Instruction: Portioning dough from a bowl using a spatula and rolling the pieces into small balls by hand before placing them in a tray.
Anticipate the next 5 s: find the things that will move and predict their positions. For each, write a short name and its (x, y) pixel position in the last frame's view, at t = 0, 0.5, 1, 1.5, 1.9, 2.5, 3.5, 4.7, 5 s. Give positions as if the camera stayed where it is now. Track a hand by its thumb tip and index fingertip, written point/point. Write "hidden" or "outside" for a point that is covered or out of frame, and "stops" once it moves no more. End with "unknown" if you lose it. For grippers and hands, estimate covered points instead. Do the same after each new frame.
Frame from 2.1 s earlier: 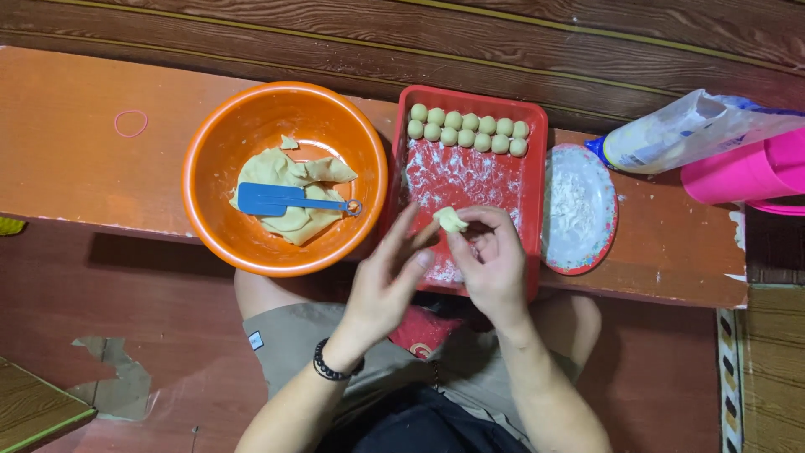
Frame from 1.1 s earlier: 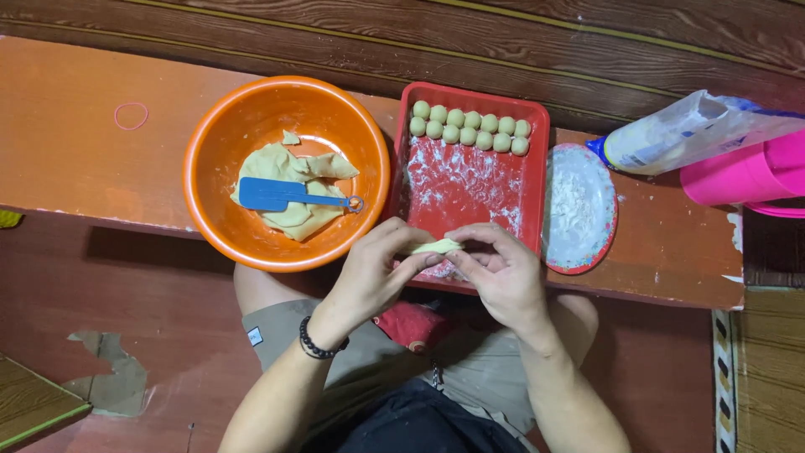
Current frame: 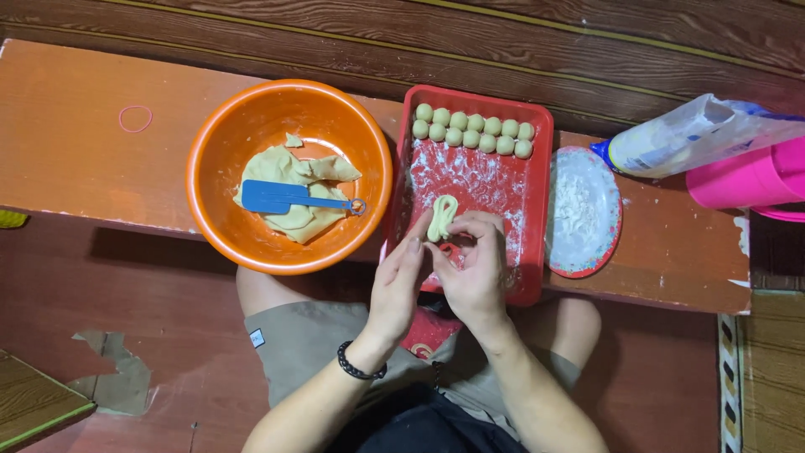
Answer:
small piece of pale dough: (441, 216) (430, 242) (427, 248) (431, 242) (429, 215) (440, 214) (426, 246) (438, 213) (436, 227)
left hand: (411, 240)/(422, 213) (432, 257)/(427, 219) (440, 266)/(435, 232) (412, 242)/(415, 225) (391, 221)/(393, 191) (427, 253)/(426, 216) (435, 257)/(432, 233) (428, 252)/(427, 220) (432, 253)/(403, 195)
right hand: (428, 242)/(455, 227) (450, 254)/(447, 232) (436, 257)/(438, 232) (447, 257)/(450, 235) (469, 220)/(475, 205) (431, 239)/(447, 223) (439, 255)/(444, 231) (434, 235)/(450, 219) (448, 240)/(461, 224)

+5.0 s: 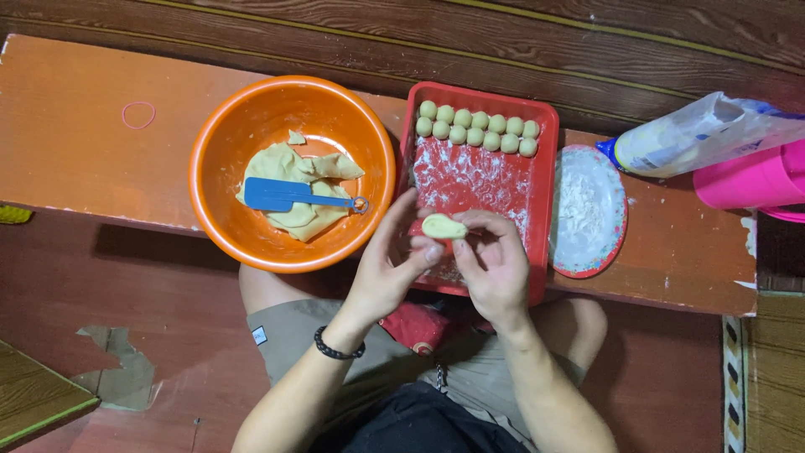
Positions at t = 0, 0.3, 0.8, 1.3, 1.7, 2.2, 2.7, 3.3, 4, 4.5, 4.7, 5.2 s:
small piece of pale dough: (443, 226) (434, 242) (427, 242) (429, 212) (416, 210) (438, 245) (428, 245) (428, 223) (435, 247) (411, 243) (366, 235) (306, 241)
left hand: (438, 252)/(409, 193) (446, 256)/(440, 224) (417, 248)/(418, 231) (413, 229)/(408, 197) (424, 235)/(408, 193) (424, 261)/(431, 225) (418, 243)/(418, 224) (404, 223)/(398, 195) (436, 267)/(437, 228) (416, 259)/(409, 231) (363, 242)/(360, 229) (290, 243)/(297, 234)
right hand: (454, 240)/(468, 224) (447, 256)/(454, 230) (455, 253)/(455, 232) (458, 233)/(466, 210) (414, 277)/(435, 214) (435, 254)/(440, 221) (441, 258)/(437, 238) (450, 243)/(453, 225) (438, 261)/(441, 224) (419, 252)/(418, 226) (381, 248)/(374, 218) (335, 250)/(326, 235)

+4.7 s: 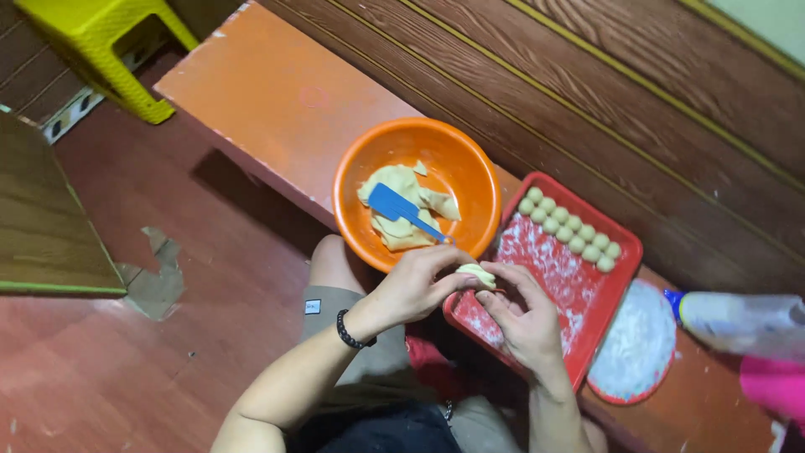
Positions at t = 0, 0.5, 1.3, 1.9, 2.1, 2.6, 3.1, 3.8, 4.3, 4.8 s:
small piece of pale dough: (477, 274) (438, 257) (501, 276) (540, 312) (544, 311) (544, 295) (565, 292) hidden hidden hidden
left hand: (478, 279)/(478, 269) (433, 253)/(436, 249) (508, 294)/(506, 263) (543, 326)/(545, 307) (538, 322)/(539, 310) (521, 295)/(530, 275) (561, 308)/(564, 276) (576, 299)/(563, 253) (570, 279)/(613, 293) (583, 289)/(622, 311)
right hand: (478, 290)/(485, 264) (454, 275)/(449, 259) (509, 305)/(510, 287) (541, 322)/(549, 301) (549, 318)/(555, 299) (565, 316)/(575, 299) (558, 325)/(572, 307) (582, 324)/(624, 287) (501, 377)/(545, 296) (528, 348)/(611, 295)

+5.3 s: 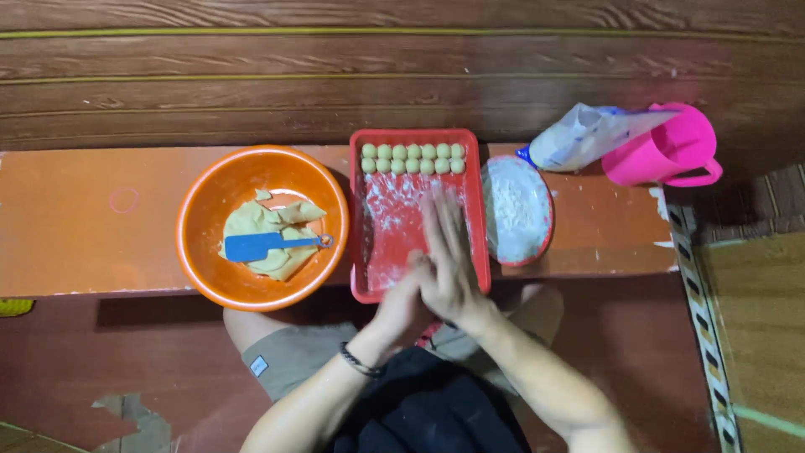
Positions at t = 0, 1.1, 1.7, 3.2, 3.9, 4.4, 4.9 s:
left hand: (387, 232)/(427, 216) (395, 232)/(419, 230) (369, 233)/(393, 214) (400, 239)/(420, 231) (399, 232)/(409, 224) (415, 249)/(422, 242) (406, 249)/(414, 239)
right hand: (416, 248)/(422, 199) (400, 269)/(402, 252) (381, 275)/(377, 218) (403, 237)/(404, 198) (412, 234)/(407, 194) unknown

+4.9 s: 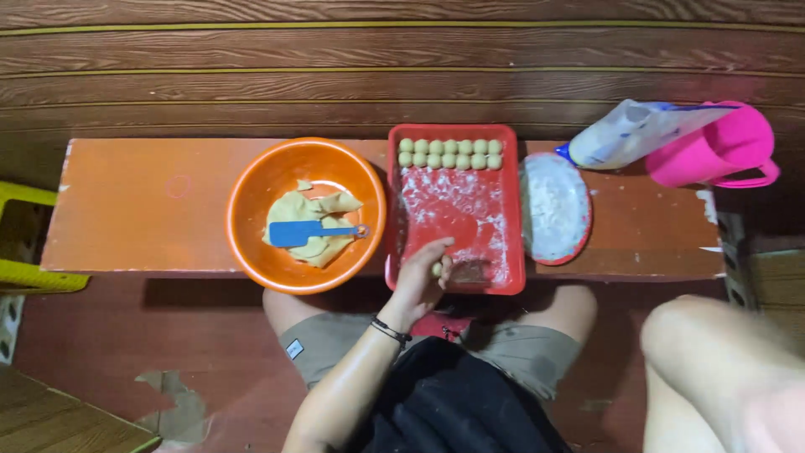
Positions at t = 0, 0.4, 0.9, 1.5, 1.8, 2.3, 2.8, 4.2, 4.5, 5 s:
small piece of pale dough: (438, 268) (452, 264) (470, 260) (495, 254) (561, 226) (451, 242) hidden hidden hidden hidden
left hand: (442, 247)/(450, 237) (450, 233)/(463, 221) (445, 220)/(473, 213) (488, 241)/(502, 241) (454, 248)/(453, 257) (431, 220)/(449, 221) (391, 234)/(408, 189) (375, 215)/(385, 199) (430, 208)/(458, 197) (480, 221)/(499, 235)
right hand: outside/(768, 318) (431, 240)/(431, 186) (440, 242)/(451, 202) (487, 261)/(492, 236) (554, 232)/(565, 217) (465, 237)/(471, 221) (391, 245)/(377, 213) (364, 252)/(354, 213) (419, 253)/(410, 220) (498, 223)/(497, 188)

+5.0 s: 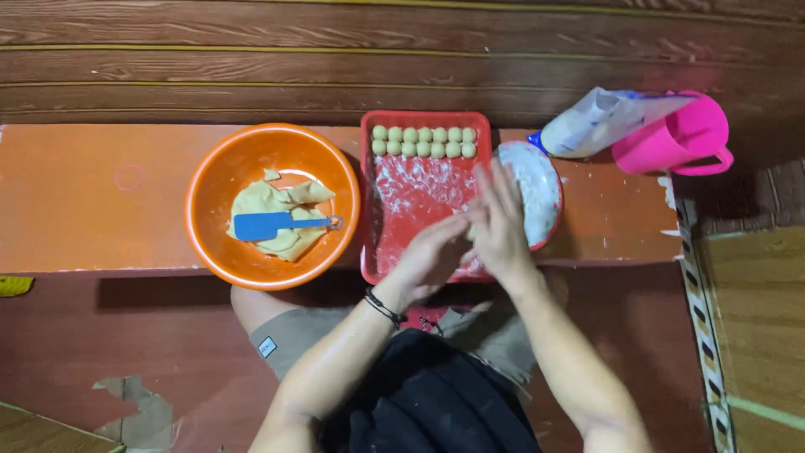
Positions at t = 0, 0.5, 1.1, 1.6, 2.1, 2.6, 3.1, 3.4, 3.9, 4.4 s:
small piece of pale dough: hidden (449, 218) (445, 227) (442, 221) (438, 222) (436, 221) (438, 225) (437, 224) (437, 233) (433, 215)
left hand: (457, 210)/(475, 224) (449, 229)/(447, 203) (443, 231)/(441, 218) (441, 229)/(438, 213) (432, 223)/(431, 208) (431, 228)/(429, 208) (427, 227)/(426, 211) (415, 226)/(415, 213) (400, 229)/(401, 218) (395, 216)/(389, 208)
right hand: (474, 211)/(473, 176) (455, 225)/(455, 203) (446, 238)/(447, 215) (448, 225)/(445, 210) (442, 230)/(443, 215) (439, 231)/(439, 207) (450, 233)/(444, 211) (460, 230)/(458, 211) (469, 225)/(468, 210) (474, 215)/(476, 206)

